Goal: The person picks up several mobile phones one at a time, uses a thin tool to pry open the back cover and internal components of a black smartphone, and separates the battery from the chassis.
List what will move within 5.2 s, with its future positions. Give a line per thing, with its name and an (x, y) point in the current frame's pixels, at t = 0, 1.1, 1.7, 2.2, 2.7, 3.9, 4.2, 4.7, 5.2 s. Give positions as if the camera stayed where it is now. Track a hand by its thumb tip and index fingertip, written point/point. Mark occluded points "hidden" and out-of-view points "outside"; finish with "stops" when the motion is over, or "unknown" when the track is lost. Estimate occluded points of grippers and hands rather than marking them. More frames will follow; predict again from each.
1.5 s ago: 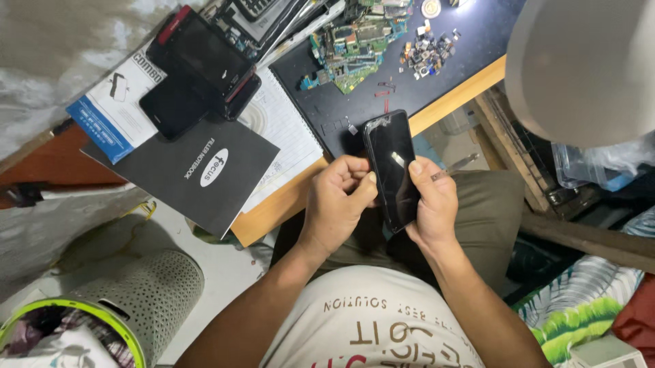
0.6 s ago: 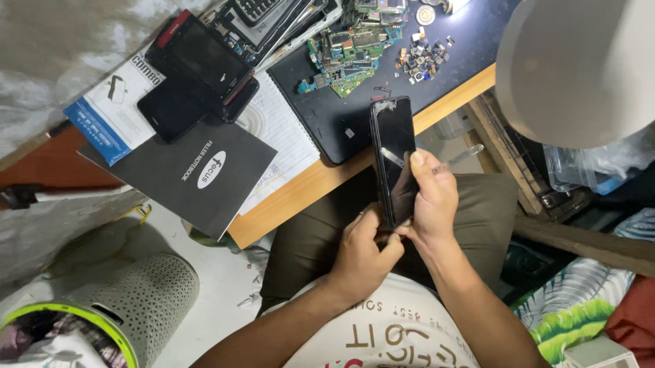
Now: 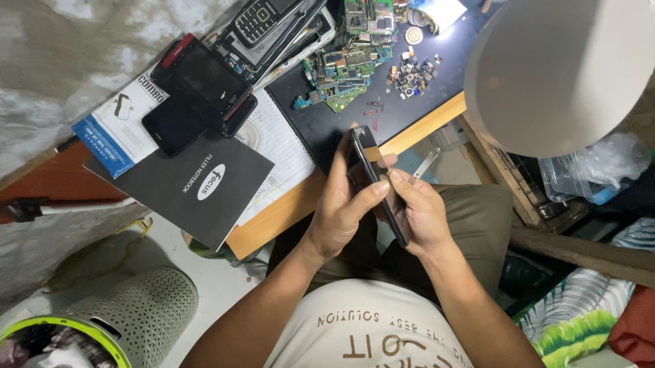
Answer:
black smartphone with cracked screen: (379, 185) (375, 208) (376, 213) (372, 206) (373, 206) (362, 201) (369, 210) (345, 200) (351, 194)
thin metal pry tool: (425, 166) (430, 221) (433, 202) (428, 221) (430, 230) (435, 218) (448, 236) (465, 60) (457, 57)
left hand: (381, 186)/(359, 130) (389, 220)/(354, 156) (385, 223)/(362, 158) (382, 224)/(361, 158) (387, 223)/(356, 158) (383, 226)/(350, 153) (380, 233)/(365, 171) (324, 187)/(356, 168) (327, 184)/(361, 165)
right hand: (400, 172)/(384, 178) (402, 199)/(399, 189) (409, 191)/(395, 179) (400, 200)/(390, 186) (395, 199)/(390, 186) (411, 204)/(400, 194) (423, 197)/(410, 193) (456, 75)/(456, 92) (467, 65)/(480, 73)

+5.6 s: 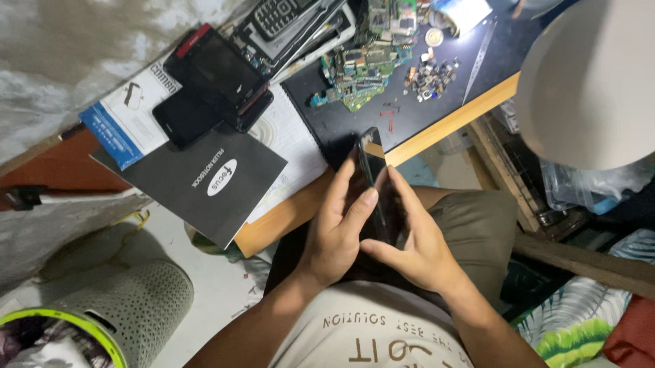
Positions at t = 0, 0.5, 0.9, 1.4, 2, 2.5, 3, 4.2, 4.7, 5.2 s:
black smartphone with cracked screen: (377, 189) (389, 198) (388, 198) (392, 197) (415, 183) (406, 182) (390, 190) (397, 150) (401, 152) (400, 163)
left hand: (370, 191)/(365, 150) (363, 174)/(366, 153) (365, 180)/(368, 156) (365, 186)/(369, 171) (356, 151)/(350, 144) (179, 224)/(185, 223) (261, 307)/(260, 293) (385, 222)/(385, 172) (382, 221)/(385, 185) (374, 224)/(380, 193)
right hand: (366, 249)/(391, 168) (377, 252)/(400, 178) (375, 252)/(402, 178) (378, 249)/(408, 176) (402, 236)/(408, 175) (405, 240)/(393, 191) (429, 223)/(374, 198) (394, 173)/(400, 141) (400, 172)/(395, 149) (396, 185)/(395, 157)

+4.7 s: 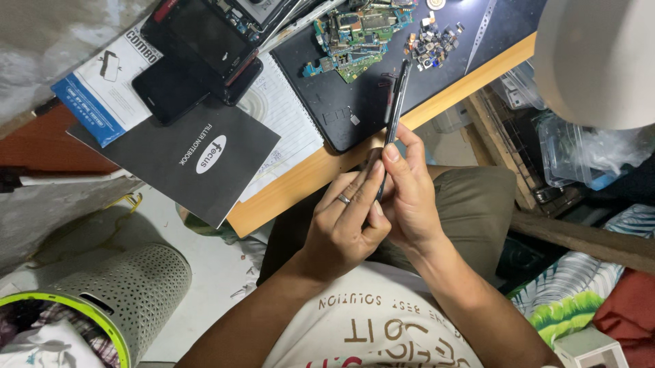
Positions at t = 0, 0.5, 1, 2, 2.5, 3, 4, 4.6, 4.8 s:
black smartphone with cracked screen: (393, 125) (392, 136) (388, 148) (391, 152) (399, 155) (379, 152) (367, 132) (361, 137) (358, 140)
left hand: (375, 198)/(377, 160) (367, 201)/(372, 167) (358, 206)/(365, 170) (352, 203)/(363, 178) (355, 218)/(378, 194) (344, 141)/(359, 119) (379, 120)/(337, 69) (374, 124)/(330, 77) (374, 128)/(333, 81)
right hand: (393, 147)/(386, 124) (389, 160)/(387, 132) (385, 166)/(372, 146) (385, 170)/(370, 150) (419, 167)/(376, 151) (418, 144)/(366, 141) (411, 192)/(408, 165) (407, 196)/(403, 174) (408, 207)/(398, 182)

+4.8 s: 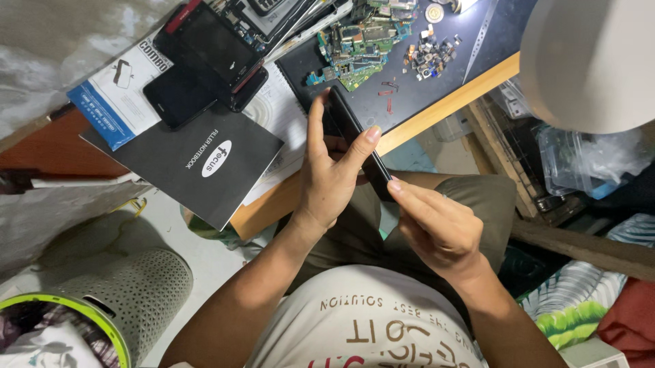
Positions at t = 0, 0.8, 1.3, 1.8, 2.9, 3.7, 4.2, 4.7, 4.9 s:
black smartphone with cracked screen: (358, 144) (365, 149) (362, 149) (370, 142) (367, 150) (375, 158) (377, 162) (381, 163) (375, 163)
left hand: (373, 133)/(334, 88) (378, 139)/(332, 89) (380, 146)/(334, 93) (395, 188)/(342, 104) (379, 191)/(341, 124) (383, 197)/(350, 131) (379, 200)/(356, 135) (379, 199)/(362, 137) (375, 204)/(362, 145)
right hand: (407, 210)/(396, 185) (404, 204)/(402, 180) (398, 195)/(392, 169) (396, 197)/(397, 168) (385, 162)/(398, 105) (403, 141)/(406, 108) (418, 133)/(410, 122) (423, 131)/(417, 126) (419, 129)/(409, 121)

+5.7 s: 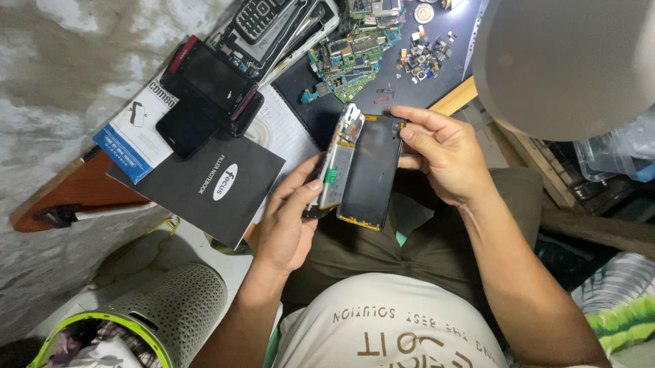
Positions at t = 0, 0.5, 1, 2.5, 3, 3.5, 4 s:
black-blue phone back cover: (370, 172) (376, 175) (381, 180) (384, 185) (378, 188) (371, 196) (381, 188)
left hand: (316, 185)/(330, 156) (297, 175)/(321, 151) (330, 187)/(320, 155) (324, 193)/(312, 163) (335, 185)/(322, 155) (343, 190)/(324, 153) (338, 185)/(325, 152)
right hand: (406, 128)/(392, 111) (417, 132)/(402, 115) (423, 141)/(409, 124) (420, 149)/(410, 132) (419, 152)/(408, 132) (409, 163)/(401, 143) (404, 172)/(401, 159)

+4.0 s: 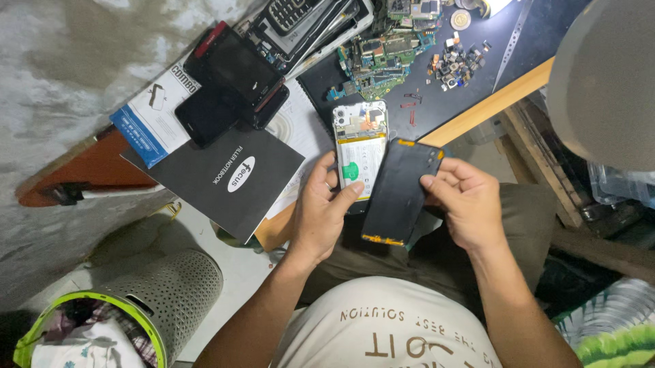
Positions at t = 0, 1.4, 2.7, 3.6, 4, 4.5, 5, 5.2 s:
black smartphone with cracked screen: (360, 153) (349, 145) (367, 139) (365, 130) (365, 130) (365, 130) (366, 139) (368, 138)
black-blue phone back cover: (401, 192) (413, 162) (434, 152) (357, 196) (253, 300) (227, 237) hidden hidden
left hand: (360, 186)/(348, 151) (344, 168)/(330, 136) (362, 184)/(347, 146) (335, 226)/(334, 201) (224, 306)/(237, 287) (215, 233)/(209, 219) (209, 234)/(200, 224) (205, 236)/(201, 234)
right hand: (427, 179)/(423, 165) (453, 145)/(437, 139) (471, 133)/(458, 131) (401, 175)/(389, 171) (395, 176)/(384, 174) (390, 179)/(378, 175) (375, 175)/(366, 175) (370, 173)/(365, 175)

